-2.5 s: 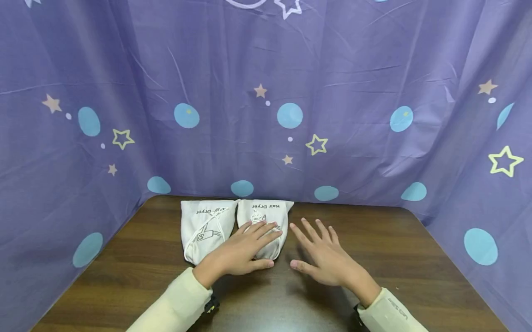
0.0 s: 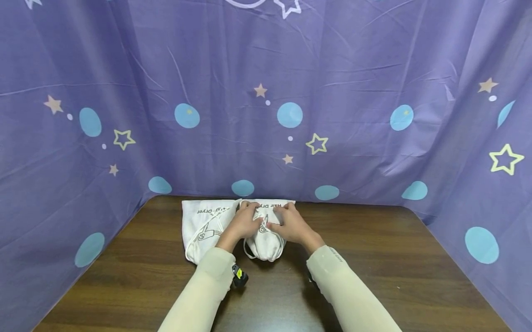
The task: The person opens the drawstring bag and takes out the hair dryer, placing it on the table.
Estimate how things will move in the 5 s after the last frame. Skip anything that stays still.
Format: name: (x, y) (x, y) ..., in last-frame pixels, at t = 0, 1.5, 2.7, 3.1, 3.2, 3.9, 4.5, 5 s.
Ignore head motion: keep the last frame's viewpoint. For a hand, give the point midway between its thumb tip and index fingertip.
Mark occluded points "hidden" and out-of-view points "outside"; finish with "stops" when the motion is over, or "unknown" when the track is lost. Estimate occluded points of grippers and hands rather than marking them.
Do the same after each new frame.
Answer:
white drawstring bag: (266, 229) (276, 233) (290, 239) (294, 242) (295, 242) (301, 246) (306, 250) (308, 250)
left hand: (254, 211) (264, 216) (277, 225) (280, 226) (280, 227) (286, 232) (291, 237) (292, 237)
right hand: (264, 217) (275, 224) (290, 232) (294, 235) (294, 235) (301, 240) (307, 245) (313, 246)

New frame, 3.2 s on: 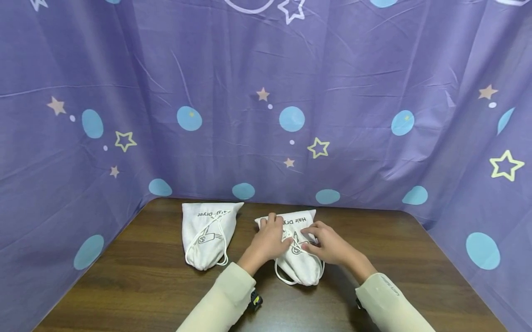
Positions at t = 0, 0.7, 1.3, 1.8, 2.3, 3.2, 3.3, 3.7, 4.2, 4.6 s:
white drawstring bag: (296, 245) (302, 249) (308, 254) (309, 254) (308, 255) (308, 252) (308, 251) (307, 245) (304, 235) (304, 229)
left hand: (281, 230) (287, 235) (293, 241) (293, 240) (293, 240) (293, 235) (293, 235) (289, 230) (285, 220) (289, 225)
right hand: (296, 239) (302, 244) (309, 249) (315, 249) (317, 278) (316, 274) (316, 273) (315, 261) (308, 244) (305, 230)

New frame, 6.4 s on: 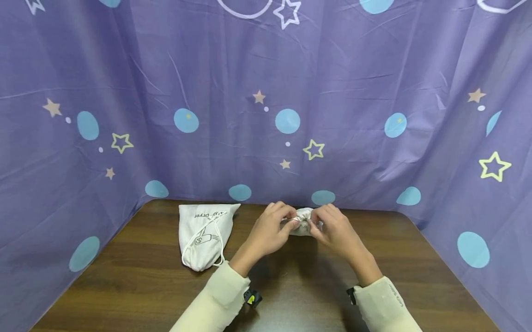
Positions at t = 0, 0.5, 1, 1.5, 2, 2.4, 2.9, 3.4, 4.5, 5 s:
left hand: (290, 221) (288, 219) (290, 220) (287, 219) (286, 219) (283, 218) (283, 217) (281, 216) (274, 214) (271, 213)

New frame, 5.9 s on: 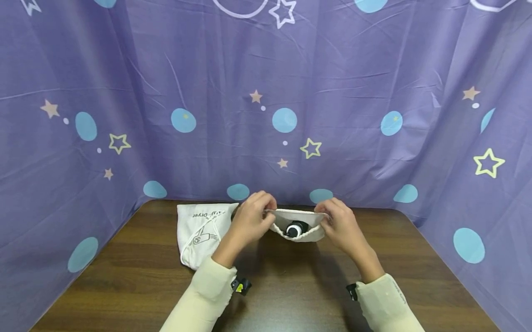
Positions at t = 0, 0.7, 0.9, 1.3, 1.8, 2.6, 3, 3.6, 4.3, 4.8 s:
black and white hair dryer: (295, 230) (292, 230) (292, 229) (292, 230) (293, 237) (295, 255) stops
left hand: (264, 212) (260, 216) (259, 217) (259, 219) (262, 226) (270, 240) stops
right hand: (315, 215) (315, 217) (315, 218) (317, 219) (318, 222) (319, 233) (318, 235) (308, 242) (283, 260) (282, 257)

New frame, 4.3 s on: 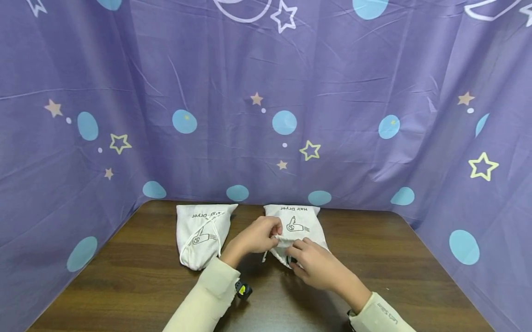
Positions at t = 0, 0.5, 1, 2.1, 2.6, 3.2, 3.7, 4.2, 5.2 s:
black and white hair dryer: (292, 259) (292, 257) (294, 256) hidden hidden hidden hidden (308, 257) (312, 255)
left hand: (270, 237) (270, 237) (268, 236) (269, 230) (259, 220) (258, 216) (257, 218) (254, 217) (253, 217)
right hand: (282, 260) (281, 257) (283, 251) (286, 250) (287, 250) (288, 251) (291, 255) (302, 260) (310, 262)

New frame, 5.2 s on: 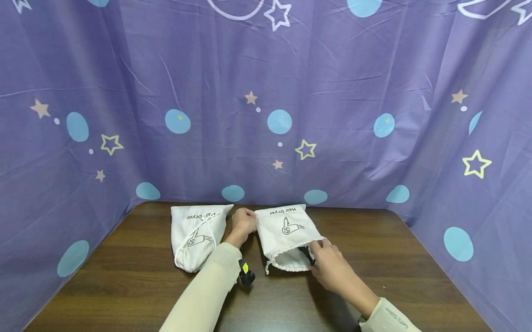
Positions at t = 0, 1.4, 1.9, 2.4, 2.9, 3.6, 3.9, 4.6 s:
black and white hair dryer: (308, 255) (316, 254) (324, 257) (328, 259) stops
left hand: (249, 218) (251, 221) (249, 221) (248, 220) (249, 218) (278, 219) (287, 227) (283, 230)
right hand: (306, 262) (313, 259) (319, 261) (323, 263) (323, 262) (324, 262) (325, 262) (328, 260)

